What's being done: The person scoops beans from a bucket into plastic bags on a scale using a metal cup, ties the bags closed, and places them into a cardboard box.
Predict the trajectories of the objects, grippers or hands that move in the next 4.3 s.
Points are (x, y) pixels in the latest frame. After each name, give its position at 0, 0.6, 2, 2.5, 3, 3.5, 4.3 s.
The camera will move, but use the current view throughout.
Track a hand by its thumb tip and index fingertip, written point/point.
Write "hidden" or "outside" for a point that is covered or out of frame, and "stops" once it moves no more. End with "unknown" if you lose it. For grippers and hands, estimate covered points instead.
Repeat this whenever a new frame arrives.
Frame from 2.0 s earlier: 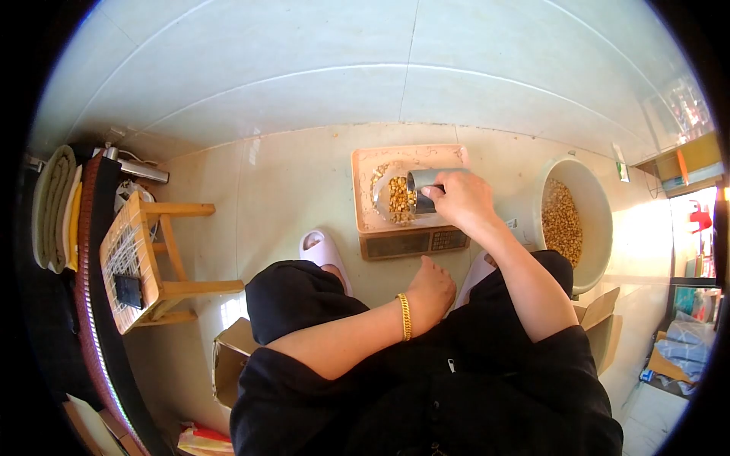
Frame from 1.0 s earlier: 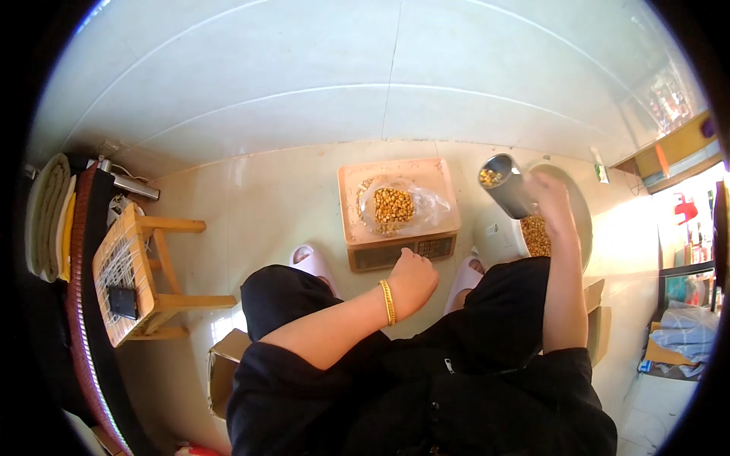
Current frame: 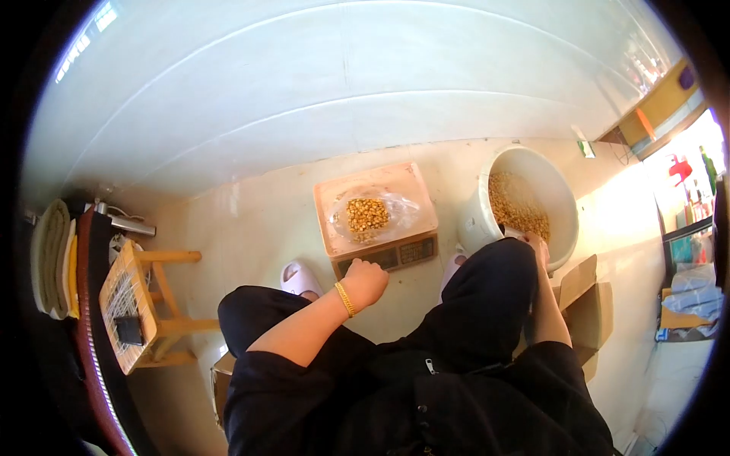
clear plastic bag of beans: (368, 214) (368, 214) (373, 211) (382, 206) (370, 206) (372, 223) (363, 208)
left hand: (374, 285)/(374, 282) (371, 256)/(369, 244) (382, 235)/(375, 229) (378, 234)/(373, 226) (350, 212)/(359, 207) (372, 202)/(380, 195) (368, 221)/(374, 212)
right hand: (519, 237)/(525, 238) (531, 215)/(528, 216) (402, 206)/(409, 197) (414, 189)/(413, 195) (379, 190)/(378, 172) (369, 204)/(364, 203) (378, 196)/(375, 207)

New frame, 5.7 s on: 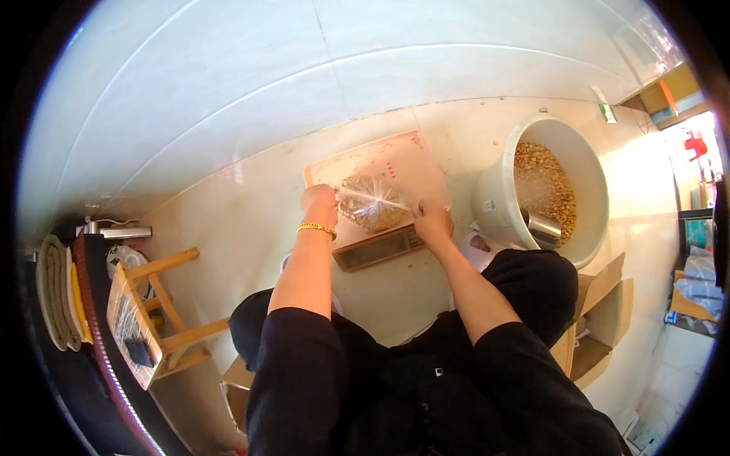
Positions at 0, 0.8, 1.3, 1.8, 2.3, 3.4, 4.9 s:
clear plastic bag of beans: (371, 202) (388, 199) (379, 215) (377, 202) (378, 196) (381, 201) (432, 225)
left hand: (332, 188)/(331, 189) (375, 192)/(375, 190) (369, 195)/(376, 189) (380, 200)/(376, 199) (379, 202)/(380, 201) (376, 205)/(374, 204) unknown
right hand: (414, 213)/(420, 215) (367, 208)/(368, 206) (382, 197)/(378, 204) (384, 191)/(386, 193) (392, 205)/(390, 199) (387, 208)/(384, 206) (448, 192)/(450, 180)

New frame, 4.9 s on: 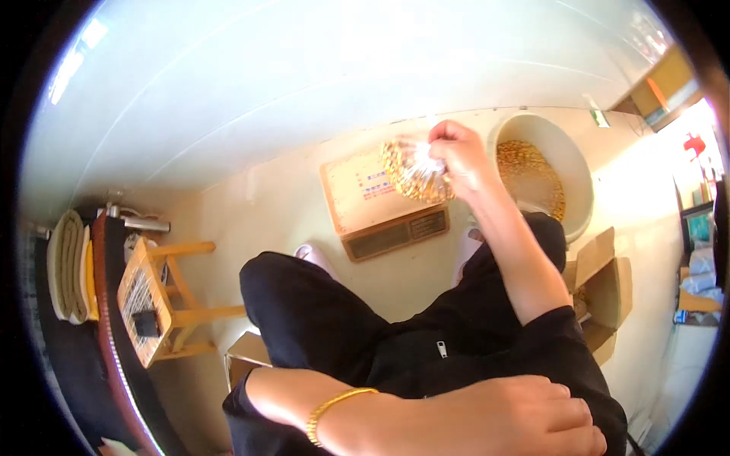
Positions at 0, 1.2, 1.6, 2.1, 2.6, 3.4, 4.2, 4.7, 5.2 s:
clear plastic bag of beans: (416, 170) (581, 294) (579, 297) (582, 308) stops
left hand: outside/(584, 452) (390, 218)/(389, 212) (385, 231)/(384, 223) (356, 251)/(357, 240) (369, 230)/(370, 219) (218, 344)/(222, 348) (289, 367)/(284, 360) (290, 370)/(284, 365) (231, 374)/(233, 378)
right hand: (429, 151)/(430, 141) (573, 299)/(572, 296) (578, 302)/(579, 298) (596, 316)/(594, 314) (608, 215)/(603, 207) (463, 194)/(459, 190) (458, 208)/(458, 204) (459, 210)/(454, 206) (453, 211)/(456, 207)

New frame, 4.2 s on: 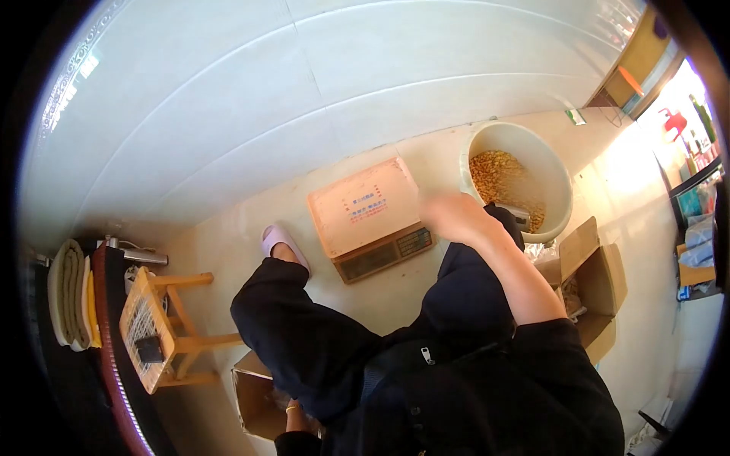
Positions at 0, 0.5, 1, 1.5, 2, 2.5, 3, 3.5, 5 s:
black smartphone: (148, 349) (148, 349) (148, 349) (145, 345) hidden hidden hidden (143, 328) (146, 340)
left hand: (292, 388)/(286, 382) (294, 392)/(287, 387) (235, 393)/(237, 397) (145, 329)/(153, 328) (302, 218)/(294, 216) (297, 215)/(289, 212) (284, 223)/(275, 218) (149, 323)/(137, 310) (276, 401)/(270, 402)
right hand: (434, 217)/(434, 214) (435, 219)/(430, 216) (429, 220)/(430, 216) (433, 222)/(434, 216) (426, 222)/(427, 215) (427, 221)/(425, 215) (428, 222)/(423, 215) (419, 217)/(415, 206) (454, 219)/(441, 202)

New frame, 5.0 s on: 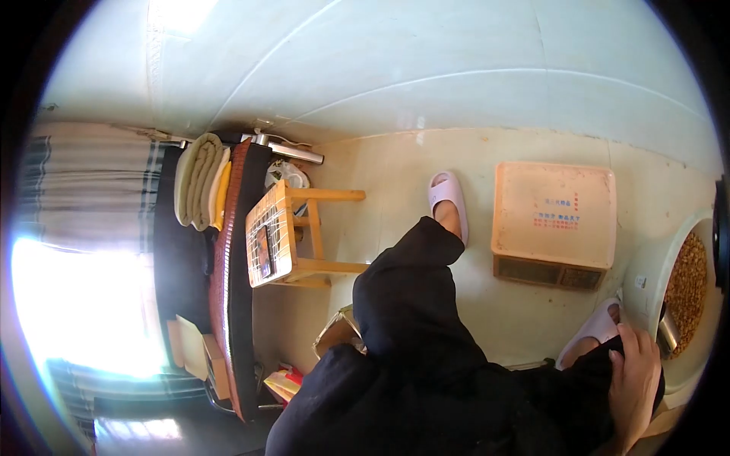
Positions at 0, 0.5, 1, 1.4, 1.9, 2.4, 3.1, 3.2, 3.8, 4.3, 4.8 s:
clear plastic bag with yellow logo: hidden hidden hidden hidden (362, 341) (363, 355) (345, 344) (342, 346) (418, 314) (583, 209) (566, 233)
left hand: (362, 351)/(356, 347) (370, 354)/(366, 349) (380, 354)/(375, 348) (386, 354)/(381, 345) (386, 354)/(385, 348) (362, 344)/(360, 342) (339, 348)/(342, 340) (325, 349)/(324, 341) unknown
right hand: (620, 358)/(626, 329) (621, 359)/(628, 331) (620, 353)/(625, 326) (620, 349)/(625, 327) (617, 352)/(622, 330) (618, 356)/(624, 336) (617, 364)/(625, 356) (615, 362)/(622, 354) unknown

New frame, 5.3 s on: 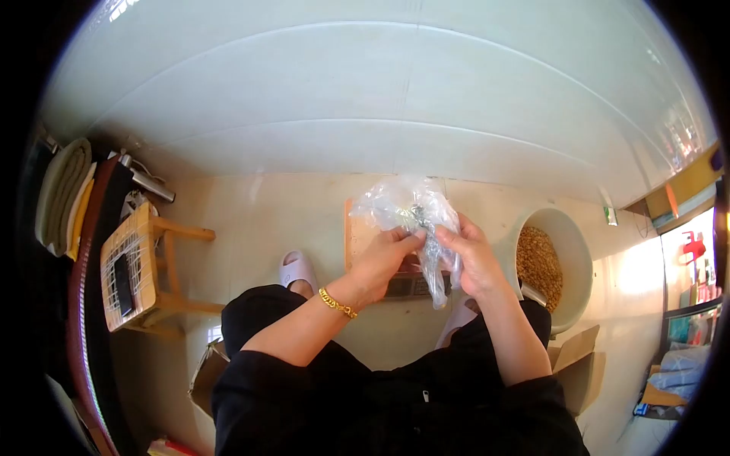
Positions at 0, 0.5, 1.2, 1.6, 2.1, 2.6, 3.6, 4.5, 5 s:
clear plastic bag with yellow logo: (411, 217) (407, 224) (404, 227) (411, 218) (379, 218) (385, 235) (404, 220) (393, 225) (400, 233)
left hand: (424, 233)/(426, 239) (346, 181)/(349, 180) (326, 181)/(338, 177) (362, 205)/(379, 213) (396, 212)/(407, 190) (407, 222)/(412, 194) (363, 214)/(352, 178) (341, 173)/(354, 188) (355, 172)/(369, 185)
right hand: (443, 224)/(437, 217) (491, 203)/(492, 205) (487, 219)/(486, 207) (490, 214)/(491, 199) (420, 239)/(403, 227) (406, 272)/(402, 258) (451, 213)/(480, 196) (464, 214)/(451, 220) (565, 269)/(567, 264)

